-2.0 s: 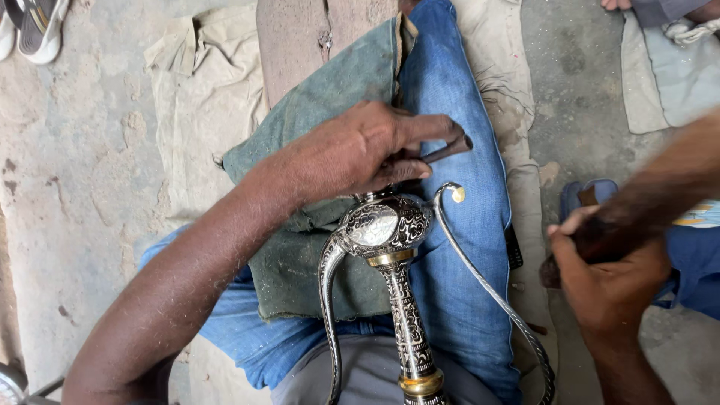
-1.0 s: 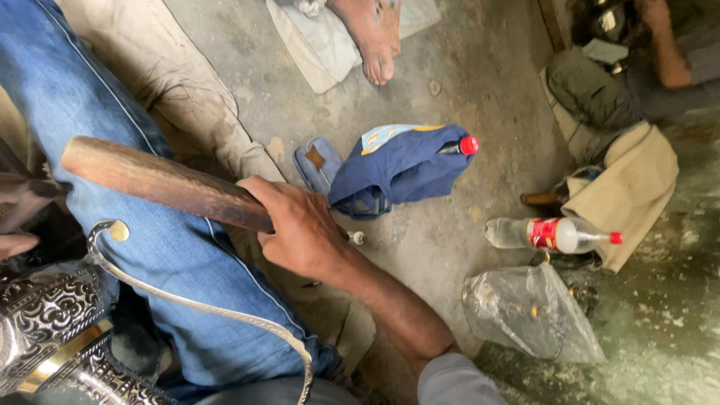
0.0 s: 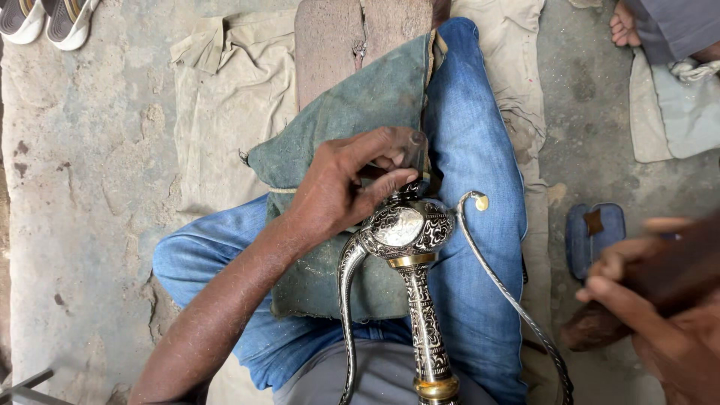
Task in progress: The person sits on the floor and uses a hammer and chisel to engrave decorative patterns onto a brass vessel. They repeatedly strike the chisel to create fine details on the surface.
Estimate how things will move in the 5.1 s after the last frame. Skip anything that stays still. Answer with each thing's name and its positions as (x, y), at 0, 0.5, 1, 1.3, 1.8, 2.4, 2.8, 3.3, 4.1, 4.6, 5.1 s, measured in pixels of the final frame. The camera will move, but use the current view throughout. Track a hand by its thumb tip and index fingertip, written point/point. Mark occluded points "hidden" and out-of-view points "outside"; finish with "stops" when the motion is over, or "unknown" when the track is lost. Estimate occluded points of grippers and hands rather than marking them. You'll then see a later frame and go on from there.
wooden mallet stick: (664, 276) (641, 169) (560, 183) (536, 200) (574, 180) (539, 214) (540, 220) (541, 221) (657, 248) (654, 264) (550, 220)
small metal chisel: (414, 155) (428, 169) (431, 161) (424, 166) (440, 161) (435, 171) (438, 173) (440, 176) (449, 178) (457, 172) (451, 165)
left hand: (413, 179)/(413, 137) (422, 191)/(427, 160) (427, 186)/(439, 148) (428, 185)/(443, 143) (430, 187)/(447, 147) (429, 189)/(453, 151) (430, 189)/(452, 152) (431, 194)/(459, 157) (433, 194)/(464, 161) (442, 190)/(474, 153) (438, 190)/(459, 154)
right hand: (602, 282)/(647, 229) (581, 261)/(608, 227) (571, 248)/(601, 223) (572, 246)/(596, 223) (560, 251)/(590, 230) (557, 259)/(581, 242) (549, 268)/(574, 249) (550, 266)/(581, 251) (566, 268)/(583, 253) (579, 259)/(595, 257) (565, 270)/(585, 252)

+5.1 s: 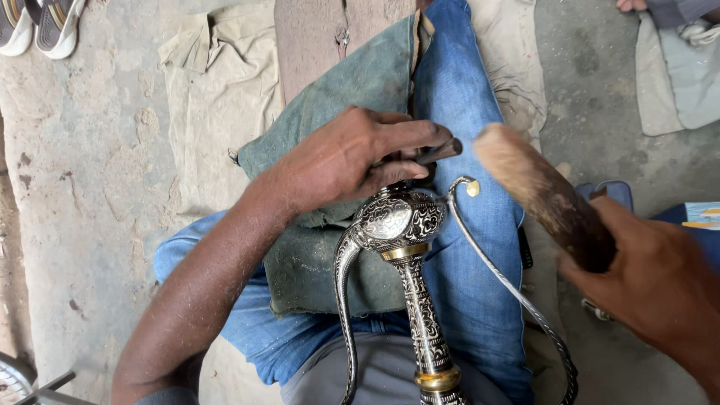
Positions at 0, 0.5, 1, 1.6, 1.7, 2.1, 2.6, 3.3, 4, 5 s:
wooden mallet stick: (549, 200) (599, 264) (550, 258) (624, 251) (687, 269) (562, 197) (528, 163) (498, 180) (543, 178) (508, 195)
small metal chisel: (439, 153) (322, 256) (321, 263) (372, 162) (388, 151) (390, 162) (403, 164) (404, 167) (405, 169) (410, 175)
left hand: (427, 179)/(447, 141) (329, 279)/(325, 263) (332, 287)/(331, 265) (379, 189)/(374, 153) (392, 178)/(388, 139) (401, 180)/(393, 147) (403, 186)/(402, 156) (405, 187)/(407, 160) (403, 188)/(407, 157) (403, 192)/(411, 165)
right hand: (565, 251)/(585, 231) (543, 311)/(553, 292) (518, 297)/(528, 285) (574, 311)/(599, 257) (585, 325)/(611, 262) (631, 245)/(637, 195) (603, 206)/(599, 153) (589, 222)/(586, 171) (586, 221)/(587, 182) (593, 218)/(604, 192)

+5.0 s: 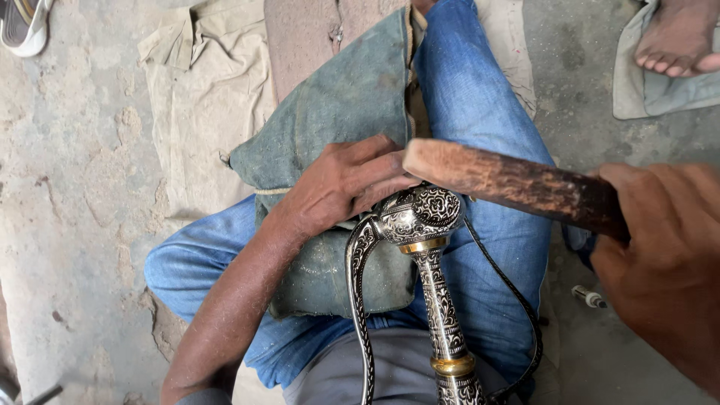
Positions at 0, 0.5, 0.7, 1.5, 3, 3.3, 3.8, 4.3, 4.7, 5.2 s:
wooden mallet stick: (518, 188) (548, 186) (550, 195) (576, 165) (545, 177) (581, 166) (637, 162) (564, 184) (649, 180) (570, 191)
small metal chisel: (420, 171) (422, 174) (423, 175) (439, 169) (443, 160) (449, 154) (452, 160) (456, 165) (457, 167) (458, 172)
left hand: (413, 188)/(420, 161) (412, 187)/(423, 162) (413, 190)/(424, 161) (429, 184)/(444, 153) (441, 177)/(449, 144) (442, 176)/(453, 142) (443, 180)/(457, 142) (446, 184)/(463, 149) (445, 183)/(461, 149) (446, 190)/(467, 154)
right hand: (603, 208)/(615, 182) (608, 215)/(619, 186) (613, 213)/(626, 187) (597, 201)/(617, 173) (602, 213)/(618, 177) (599, 211)/(624, 174) (591, 214)/(610, 186) (594, 226)/(619, 191) (591, 224)/(610, 195) (595, 229)/(618, 199)

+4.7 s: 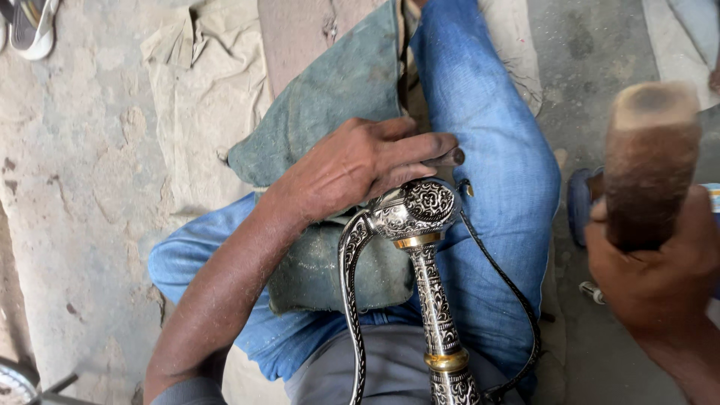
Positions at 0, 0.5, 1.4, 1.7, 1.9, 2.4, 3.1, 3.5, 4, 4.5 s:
wooden mallet stick: (649, 169) (567, 182) (675, 216) (604, 169) (673, 159) (659, 196) (606, 186) (567, 191) (619, 189) (638, 196)
small metal chisel: (446, 159) (447, 164) (457, 151) (452, 134) (456, 132) (465, 150) (469, 146) (471, 148) (472, 151) (470, 156)
left hand: (433, 176)/(450, 141) (434, 183)/(456, 145) (446, 172)/(466, 139) (450, 163)/(464, 128) (452, 162)/(452, 131) (457, 174)/(466, 144) (462, 170)/(475, 136) (458, 173)/(476, 137) (457, 174)/(479, 138) (458, 177)/(482, 145)
right hand: (589, 216)/(608, 186) (593, 221)/(617, 189) (614, 207)/(630, 198) (604, 217)/(615, 199) (604, 226)/(625, 197) (570, 266)/(595, 244) (568, 256)/(594, 227) (558, 249)/(588, 229) (559, 260)/(585, 231) (549, 261)/(573, 246)

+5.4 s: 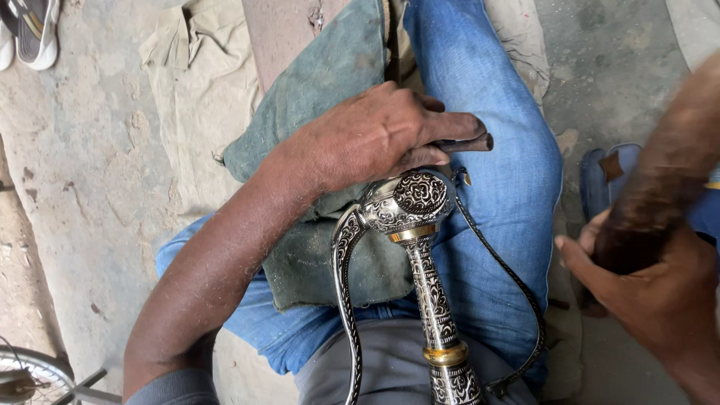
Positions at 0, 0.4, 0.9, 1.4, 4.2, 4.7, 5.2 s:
wooden mallet stick: (658, 186) (635, 187) (661, 246) (615, 186) hidden (612, 211) (602, 224)
small metal chisel: (462, 145) (465, 146) (470, 139) (472, 137) hidden (332, 222) hidden
engraved metal ewer: (419, 254) (419, 254) (419, 254) (419, 254) hidden (446, 238) (365, 244)
left hand: (446, 165)/(481, 130) (451, 165)/(486, 131) (456, 161)/(493, 123) (455, 162)/(492, 120) unknown
right hand: (559, 256)/(584, 238) (562, 256)/(592, 234) (573, 257)/(593, 247) (582, 243)/(611, 219) unknown

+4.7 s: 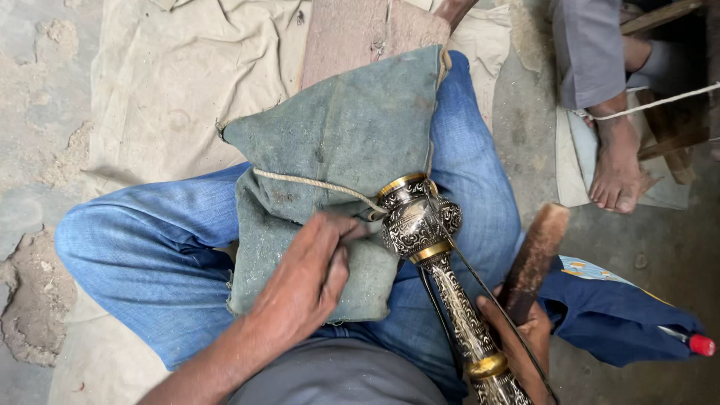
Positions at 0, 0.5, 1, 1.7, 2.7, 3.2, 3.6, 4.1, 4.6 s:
wooden mallet stick: (526, 279) (518, 286) (498, 292) (516, 305) (496, 310) (485, 312) (485, 280) (476, 270) (502, 255)
small metal chisel: (354, 234) hidden hidden hidden hidden (406, 174) (438, 169) (471, 180) (472, 208)
engraved metal ewer: (439, 272) (435, 262) (412, 292) (398, 298) (402, 294) (404, 292) (412, 283) (421, 282) (421, 282)
left hand: (345, 255)/(357, 227) (439, 357)/(480, 331) (325, 353)/(335, 349) (289, 328)/(304, 312) (253, 298)/(265, 261) (398, 183)/(418, 160) (438, 197)/(444, 177) (459, 203)/(482, 176) (461, 220)/(473, 196)
right hand: (484, 301)/(494, 298) (480, 301)/(493, 292) (466, 306)/(467, 291) (508, 335)/(483, 309) unknown

